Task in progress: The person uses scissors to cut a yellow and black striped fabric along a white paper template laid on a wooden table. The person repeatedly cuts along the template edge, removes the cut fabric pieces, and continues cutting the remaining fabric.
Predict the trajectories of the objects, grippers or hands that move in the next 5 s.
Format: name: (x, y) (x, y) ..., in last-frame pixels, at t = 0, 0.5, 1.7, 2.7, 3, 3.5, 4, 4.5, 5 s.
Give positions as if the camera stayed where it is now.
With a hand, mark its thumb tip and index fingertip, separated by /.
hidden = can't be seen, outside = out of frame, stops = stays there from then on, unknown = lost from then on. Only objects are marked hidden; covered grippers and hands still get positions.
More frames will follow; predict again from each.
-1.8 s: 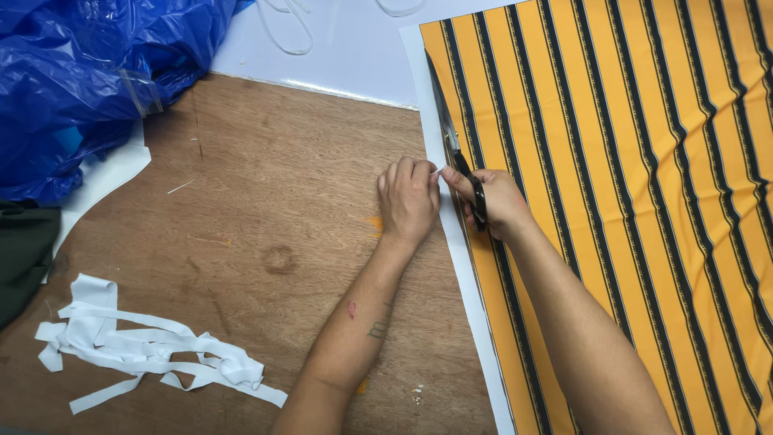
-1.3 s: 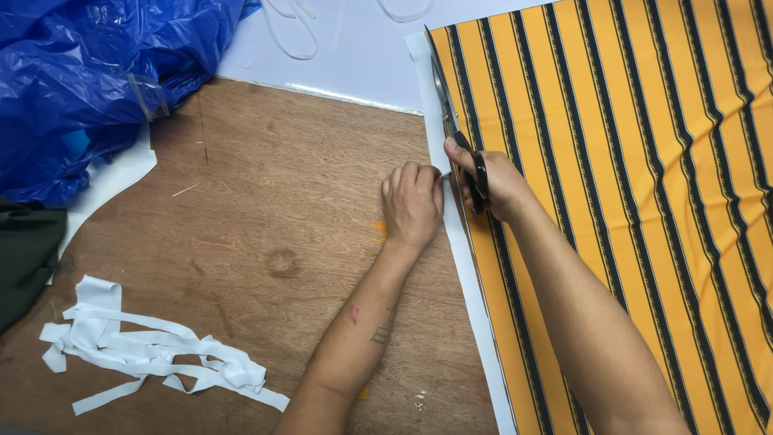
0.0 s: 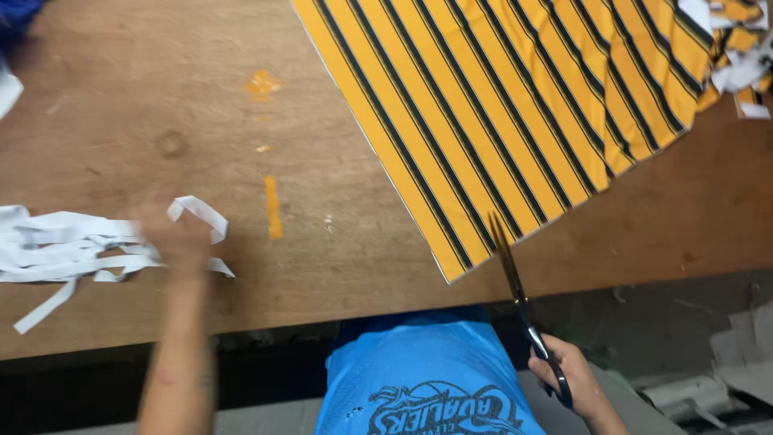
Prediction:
large black-handled scissors: (522, 302) (492, 315) (496, 314) (487, 299) (478, 286) (478, 283) (461, 255) (449, 236) (441, 225)
left hand: (210, 213)/(181, 197) (439, 285)/(420, 244) (443, 285)/(422, 243) (442, 285)/(421, 241) stops
right hand: (529, 366)/(537, 367) (508, 378)/(517, 374) (514, 373)/(521, 370) (501, 350)/(515, 353) (492, 336)/(504, 340) (493, 333)/(505, 340) (471, 304)/(490, 314) (463, 282)/(477, 293) (451, 269)/(466, 281)

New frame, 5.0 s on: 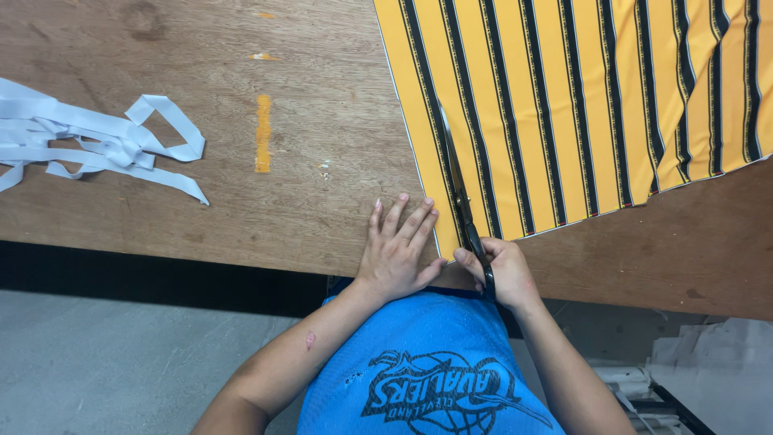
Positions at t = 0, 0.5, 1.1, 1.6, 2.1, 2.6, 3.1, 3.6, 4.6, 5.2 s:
large black-handled scissors: (461, 202) (463, 197) (462, 177) (462, 149) (455, 138) (448, 96) (446, 89) (437, 38) (432, 6) outside
left hand: (442, 262)/(432, 210) (432, 159)/(412, 85) (434, 161)/(411, 84) (433, 160)/(411, 85) (432, 158)/(412, 84) (432, 155)/(410, 83) (431, 152)/(409, 80) (430, 151)/(409, 76) outside outside
right hand: (457, 253)/(468, 268) (462, 245)/(476, 260) (457, 229)/(470, 245) (460, 198)/(469, 216) (450, 189)/(465, 208) (445, 143)/(455, 167) (441, 139)/(449, 157) (435, 86)/(444, 116) (427, 54)/(435, 85) (419, 49)/(431, 79)

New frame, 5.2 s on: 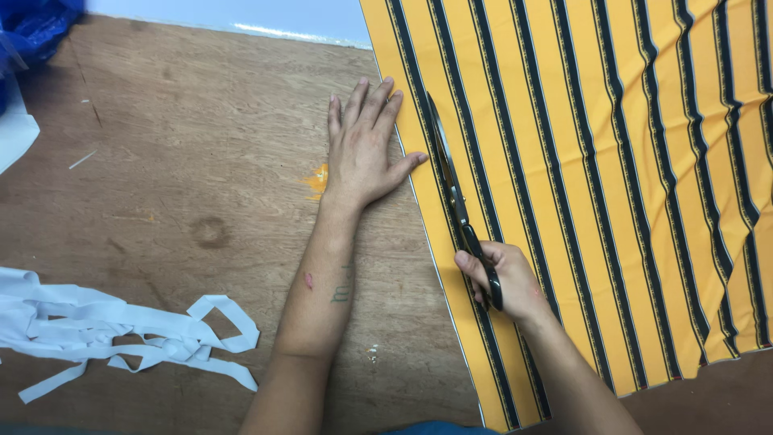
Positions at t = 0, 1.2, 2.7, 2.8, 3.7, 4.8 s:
large black-handled scissors: (457, 203) (441, 153) (426, 87) (426, 85) (412, 44) (412, 23)
right hand: (453, 252)/(466, 273) (438, 202)/(455, 230) (424, 118)/(443, 158) (422, 116)/(442, 154) (409, 71)/(434, 116) (404, 64)/(432, 100)

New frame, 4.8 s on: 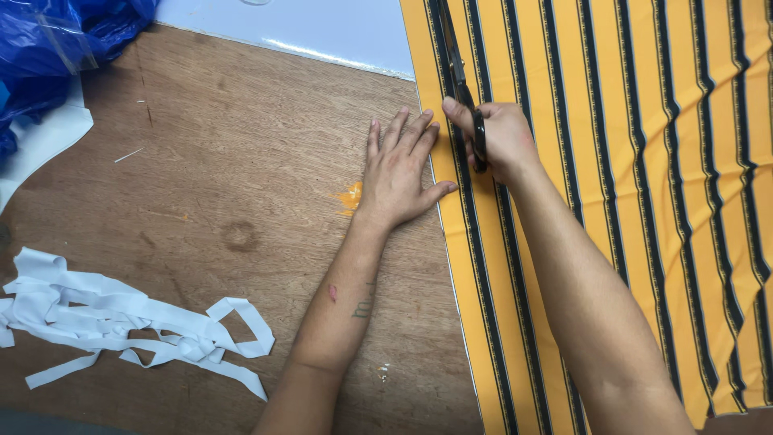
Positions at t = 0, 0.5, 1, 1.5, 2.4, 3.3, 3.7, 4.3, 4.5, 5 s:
large black-handled scissors: (457, 70) (696, 402) outside stops
yellow and black striped fabric sheet: (628, 199) (628, 199) (628, 199) (628, 199) (608, 172) (555, 183) (535, 207) (562, 192) (557, 186) (574, 212)
narrow yellow and black fabric strip: (459, 224) (484, 307) (497, 382) outside hidden hidden hidden hidden hidden hidden
left hand: (453, 190)/(434, 127) (461, 309)/(459, 298) (469, 392)/(474, 385) outside/(716, 426) (502, 169)/(486, 122) (372, 20)/outside (413, 282)/(409, 236) (426, 388)/(413, 344) (430, 390)/(417, 349) (433, 393)/(425, 355)
right hand: (446, 104)/(469, 138) (631, 419)/outside outside outside (597, 401)/(621, 386) (420, 403)/(422, 389) (612, 332)/(642, 313) (693, 277)/(698, 269) (674, 264)/(689, 270) (705, 288)/(711, 290)

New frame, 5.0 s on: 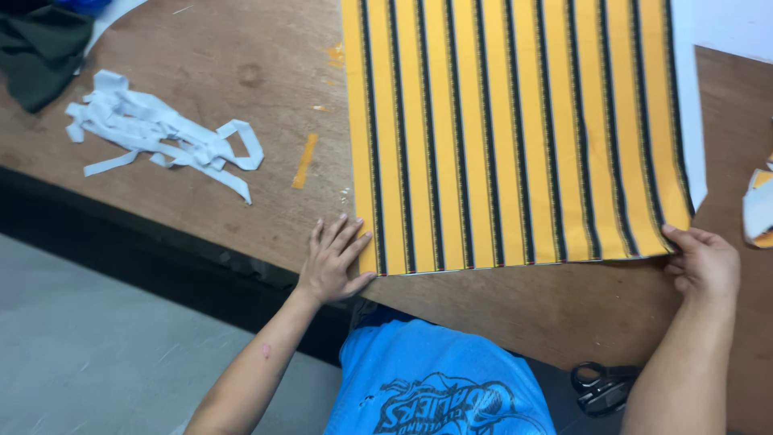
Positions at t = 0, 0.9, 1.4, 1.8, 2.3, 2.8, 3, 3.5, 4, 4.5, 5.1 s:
large black-handled scissors: (610, 387) (610, 387) (610, 387) (610, 387) (625, 319) (468, 352) (420, 347) (378, 288) (375, 286) (377, 290) (353, 247)
yellow and black striped fabric sheet: (510, 97) (498, 66) (505, 156) stops
left hand: (373, 274)/(368, 231) (386, 261)/(383, 224) (389, 264)/(389, 229) (387, 260)/(385, 235) (381, 263)/(381, 233) stops
right hand: (670, 225)/(677, 229) (692, 203)/(709, 205) (704, 231)/(718, 235) (616, 331)/(635, 345) (621, 345)/(638, 362) (479, 424)/outside (430, 426)/(442, 422) (397, 363)/(411, 372) (400, 363)/(414, 375) (403, 369)/(417, 385) (399, 326)/(409, 337)

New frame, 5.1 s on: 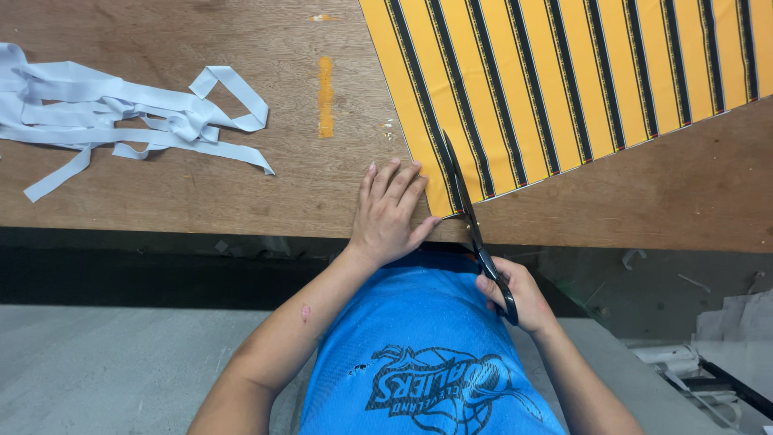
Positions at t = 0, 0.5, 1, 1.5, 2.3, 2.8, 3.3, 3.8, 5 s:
large black-handled scissors: (473, 228) (464, 219) (454, 200) (408, 129) (416, 112) (382, 36) (370, 14) outside outside
left hand: (436, 220)/(424, 177) (435, 219)/(423, 176) (434, 218)/(423, 176) (433, 217)/(422, 173) (421, 150)/(402, 91) (422, 157)/(403, 95) (423, 151)/(403, 91) (422, 148)/(402, 88) (420, 145)/(401, 85)
right hand: (476, 278)/(481, 283) (477, 276)/(481, 280) (471, 274)/(481, 283) (461, 230)/(472, 246) (461, 229)/(473, 246) (452, 207)/(463, 224) (453, 211)/(473, 229) (444, 170)/(454, 186) (429, 110)/(442, 134)

